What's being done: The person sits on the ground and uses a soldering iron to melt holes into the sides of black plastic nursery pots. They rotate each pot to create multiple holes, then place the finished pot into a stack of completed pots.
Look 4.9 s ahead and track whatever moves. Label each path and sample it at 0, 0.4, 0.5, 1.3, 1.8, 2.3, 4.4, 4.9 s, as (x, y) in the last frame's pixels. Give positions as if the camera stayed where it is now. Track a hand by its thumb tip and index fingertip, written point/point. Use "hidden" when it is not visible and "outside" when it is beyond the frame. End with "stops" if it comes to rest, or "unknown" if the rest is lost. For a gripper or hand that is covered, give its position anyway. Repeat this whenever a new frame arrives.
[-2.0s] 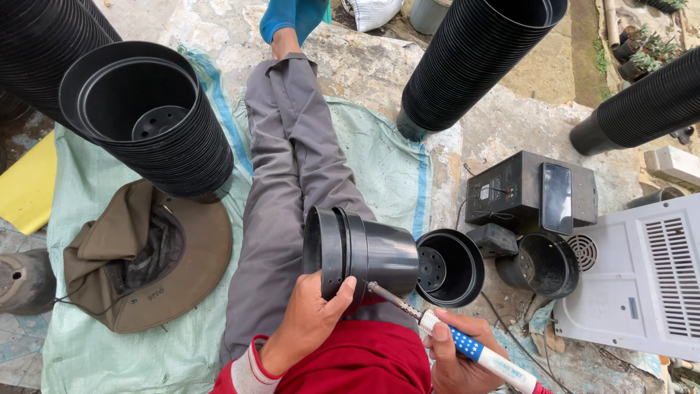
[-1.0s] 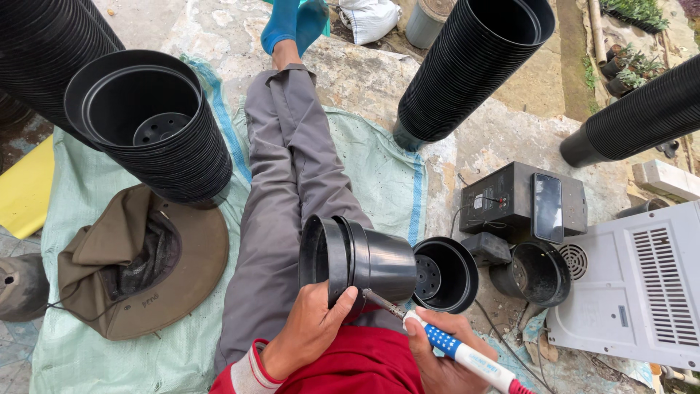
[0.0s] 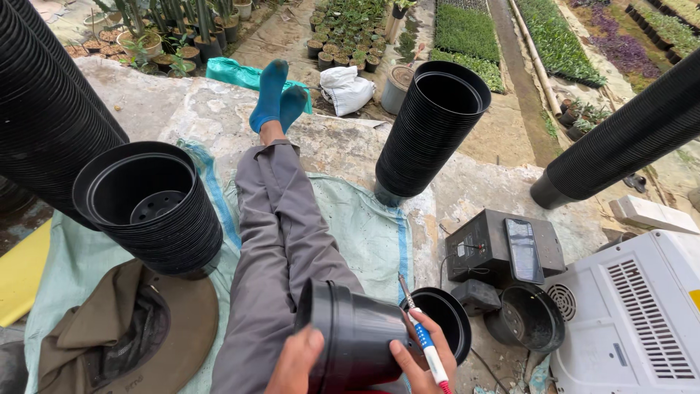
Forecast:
blue and white soldering iron: (420, 328) (421, 323) (415, 322) (455, 357) (447, 369) (438, 368) hidden hidden
scuffed black pot with rim holes: (324, 331) (318, 301) (316, 311) (318, 320) (318, 324) (317, 324) (232, 306) (30, 209)
black plastic nursery pot: (366, 337) (360, 301) (357, 306) (363, 320) (367, 326) (368, 327) (303, 273) (107, 157)
left hand: (321, 335)/(338, 325) (334, 342)/(345, 311) (331, 328)/(340, 309) (338, 335)/(339, 316) (338, 328)/(334, 333) (339, 334)/(338, 336) (281, 340)/(272, 323) (163, 256)/(145, 243)
right hand: (398, 340)/(413, 313) (389, 335)/(410, 304) (389, 334)/(406, 304) (462, 352)/(463, 350) (452, 359)/(450, 359) (439, 353)/(438, 358) unknown

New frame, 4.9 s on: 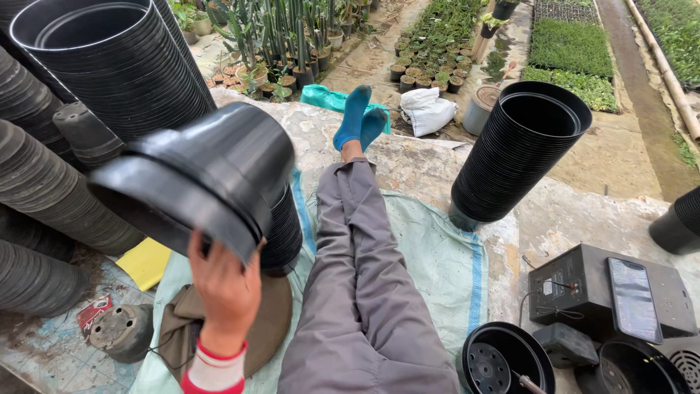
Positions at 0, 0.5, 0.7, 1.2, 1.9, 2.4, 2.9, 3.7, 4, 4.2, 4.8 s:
blue and white soldering iron: hidden hidden outside outside outside outside outside outside outside outside (518, 388)
scuffed black pot with rim holes: (175, 202) (231, 196) (418, 257) (507, 366) (481, 341) (501, 345) (493, 330) (388, 286) (374, 292) (373, 295) (396, 331)
black plastic nursery pot: (224, 166) (234, 184) (238, 191) stops
black plastic nursery pot: (505, 361) (505, 361) (505, 361) (505, 361) (490, 363) (517, 375) (530, 359) (429, 317) (409, 328) (411, 329) (431, 358)
black plastic nursery pot: hidden hidden hidden hidden (521, 386) outside outside (505, 368) (493, 392) stops
left hand: (257, 250)/(245, 238) (287, 244)/(275, 231) (413, 328)/(431, 310) outside (499, 365)/(484, 360) (497, 353)/(497, 352) (484, 322)/(489, 319) (383, 298)/(383, 292) (375, 317)/(365, 311) (379, 324)/(365, 320) (388, 352)/(391, 343)

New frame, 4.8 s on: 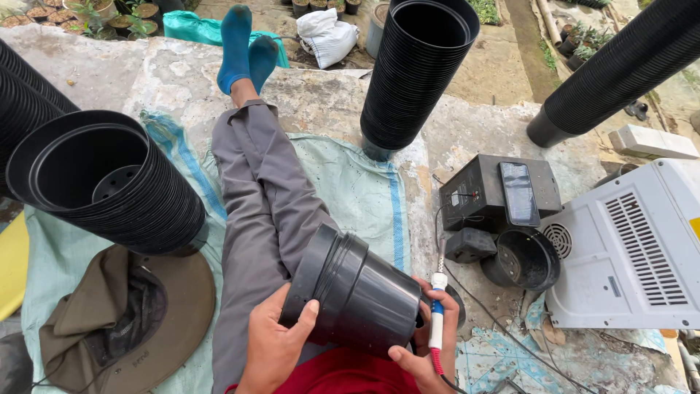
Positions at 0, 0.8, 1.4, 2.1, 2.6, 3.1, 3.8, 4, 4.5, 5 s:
blue and white soldering iron: (437, 300) (575, 385) (543, 340) (474, 341) (410, 330) (383, 324) (381, 327) (374, 328) (443, 299) (406, 268)
scuffed black pot with rim holes: (323, 281) (259, 287) (269, 284) (276, 265) (275, 266) (272, 268) (272, 270) (273, 270) (285, 263) (306, 288)
black plastic nursery pot: (359, 298) (310, 304) (325, 297) (323, 266) (322, 264) (321, 263) (321, 264) (323, 265) (336, 258) (354, 287)
black plastic nursery pot: (385, 309) (519, 340) (468, 339) (439, 350) stops
left hand: (317, 305)/(320, 294) (252, 308)/(253, 292) (293, 314)/(277, 294) (307, 290)/(282, 275) (293, 287)/(285, 274) (292, 289)/(291, 273) (296, 291)/(294, 277) (298, 294)/(295, 280) (309, 306)/(305, 295) (288, 332)/(304, 293)
right hand: (392, 343)/(433, 286) (555, 374)/(580, 353) (521, 323)/(524, 307) (476, 332)/(476, 323) (407, 323)/(407, 313) (378, 317)/(380, 308) (372, 320)/(375, 308) (359, 326)/(367, 308) (431, 294)/(430, 279) (371, 290)/(396, 256)

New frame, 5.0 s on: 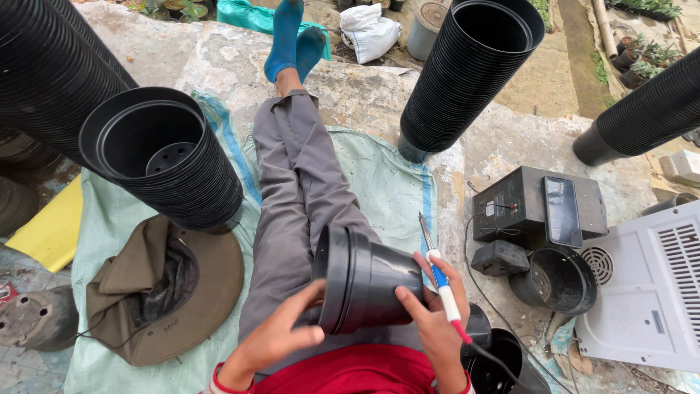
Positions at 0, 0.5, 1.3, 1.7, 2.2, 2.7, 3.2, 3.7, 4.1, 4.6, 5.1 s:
blue and white soldering iron: (439, 273) (430, 291) (444, 340) (440, 339) (432, 335) (491, 319) (432, 273) (425, 282) (489, 340) (455, 341) (448, 340)
scuffed black pot with rim holes: (337, 279) (326, 286) (317, 272) (317, 271) (317, 276) (325, 277) (332, 284) stops
black plastic nursery pot: (383, 285) (372, 280) (365, 265) (365, 265) (368, 266) (374, 270) (380, 279) stops
left hand: (317, 320)/(334, 284) (344, 285)/(349, 269) (345, 296)/(348, 275) (346, 296)/(350, 276) (349, 299)/(349, 290) (349, 308)/(351, 294) (344, 340)/(355, 302) (346, 295)/(340, 260) (350, 296)/(345, 266) stops
right hand: (400, 290)/(429, 259) (409, 299)/(423, 278) (449, 329)/(443, 328) (444, 325)/(439, 326) (425, 321)/(426, 320) (490, 307)/(483, 296) (402, 298)/(423, 264) (392, 310)/(417, 271) (498, 340)/(492, 323) (457, 331)/(451, 328) (448, 330)/(443, 326)

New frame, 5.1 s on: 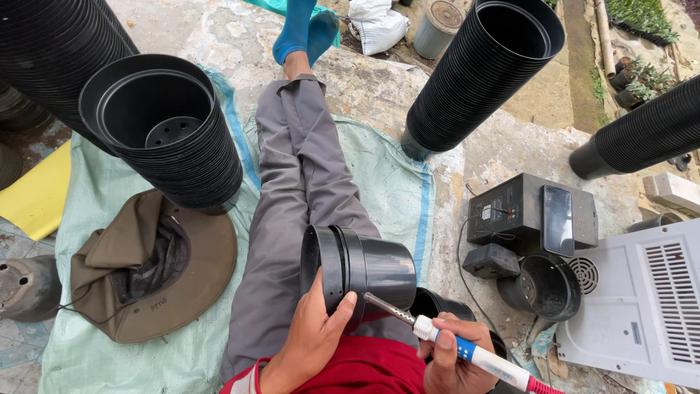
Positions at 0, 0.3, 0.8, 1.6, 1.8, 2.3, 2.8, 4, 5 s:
blue and white soldering iron: (444, 338) (440, 330) (426, 328) outside (555, 391) (471, 346) (514, 382) (477, 334) (494, 333)
scuffed black pot with rim holes: (327, 274) (327, 275) (328, 275) (62, 121) (82, 101) (215, 194) (268, 229) (352, 277) (361, 284)
black plastic nursery pot: (377, 275) (377, 276) (376, 274) (105, 65) (166, 102) (143, 101) stops
black plastic nursery pot: (443, 309) (443, 309) (443, 309) (443, 309) (443, 309) (443, 309) (443, 309) (403, 287) (399, 292)
black plastic nursery pot: (494, 359) (494, 359) (494, 359) (494, 359) (494, 359) (524, 372) (491, 365) (457, 321) (458, 290)
left hand: (351, 292)/(347, 264) (355, 300)/(349, 263) (360, 310)/(349, 265) (140, 175)/(111, 166) (148, 145)/(120, 127) (239, 260)/(223, 250) (273, 273)/(266, 260) (367, 339)/(368, 319) (394, 343)/(387, 316)
right hand: (445, 329)/(440, 325) (434, 321)/(436, 316) (420, 323)/(422, 315) (571, 370)/(571, 367) (552, 360)/(554, 357) (447, 339)/(467, 330) (500, 370)/(516, 364) (454, 320)/(464, 316) (429, 332)/(486, 323)

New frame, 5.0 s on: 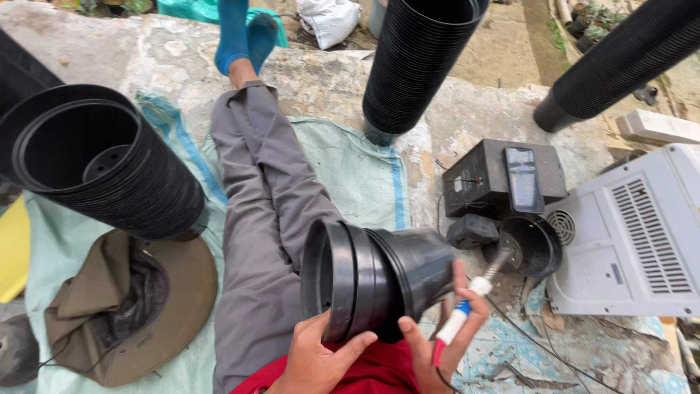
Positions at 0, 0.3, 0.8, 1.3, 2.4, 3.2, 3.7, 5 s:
blue and white soldering iron: (468, 303) (433, 300) (422, 291) (497, 298) (501, 326) (458, 329) (411, 353) (390, 351)
scuffed black pot with rim holes: (331, 281) (316, 281) (318, 291) (303, 286) (279, 276) (283, 273) (276, 274) (278, 279)
black plastic nursery pot: (370, 282) (362, 277) (363, 281) (362, 281) (339, 281) (342, 282) (335, 281) (334, 282)
black plastic nursery pot: (416, 270) (384, 276) (383, 276) (433, 273) (445, 294) stops
left hand: (373, 333)/(363, 307) (346, 317)/(345, 305) (354, 332)/(349, 310) (313, 317)/(313, 319) (321, 319)/(299, 280) (316, 312)/(309, 293) (306, 308)/(302, 301) (307, 311)/(306, 312)
right hand: (407, 315)/(460, 295) (375, 317)/(418, 293) (359, 317)/(407, 284) (461, 298)/(491, 287) (534, 336)/(511, 319) (465, 324)/(459, 315) (410, 349)/(409, 335) (378, 348)/(391, 331)

